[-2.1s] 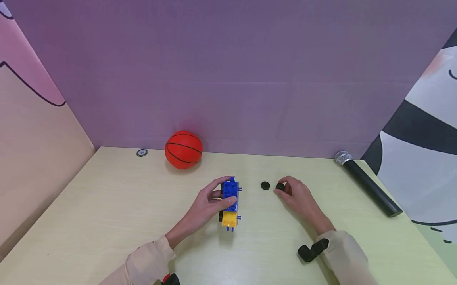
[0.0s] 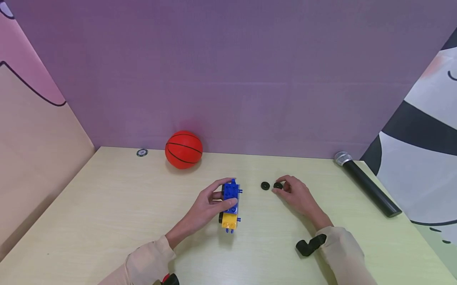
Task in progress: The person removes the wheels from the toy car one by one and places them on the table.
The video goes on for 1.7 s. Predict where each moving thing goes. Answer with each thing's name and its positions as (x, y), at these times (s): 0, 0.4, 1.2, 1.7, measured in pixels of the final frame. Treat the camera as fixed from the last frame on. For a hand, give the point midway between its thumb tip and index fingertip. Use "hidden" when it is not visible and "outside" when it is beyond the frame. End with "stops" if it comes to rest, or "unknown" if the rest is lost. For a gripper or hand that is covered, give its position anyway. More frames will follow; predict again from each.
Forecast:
black toy wheel: hidden (222, 218) (228, 218) (236, 220)

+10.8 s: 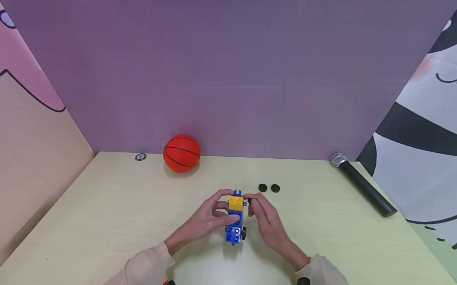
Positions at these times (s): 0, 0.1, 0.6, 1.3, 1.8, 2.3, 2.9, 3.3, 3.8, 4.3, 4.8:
black toy wheel: (250, 203) (249, 203) (249, 204) (249, 207) (254, 208) (262, 206) (276, 200) (283, 196) (289, 192) stops
right hand: (255, 198) (255, 198) (255, 200) (254, 204) (258, 206) (267, 204) (279, 198) (287, 195) (292, 190) (293, 188) (292, 187)

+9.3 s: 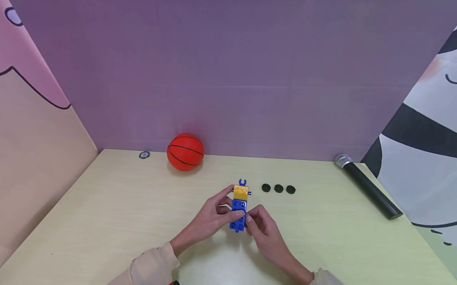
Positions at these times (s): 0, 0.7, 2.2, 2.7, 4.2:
black toy wheel: (248, 221) (246, 216) (248, 220) (248, 222) (257, 217)

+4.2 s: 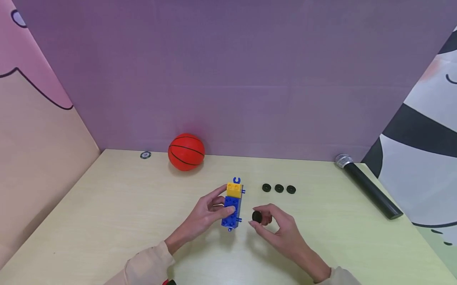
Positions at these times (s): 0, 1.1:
black toy wheel: (257, 217) (275, 209)
right hand: (259, 214) (277, 208)

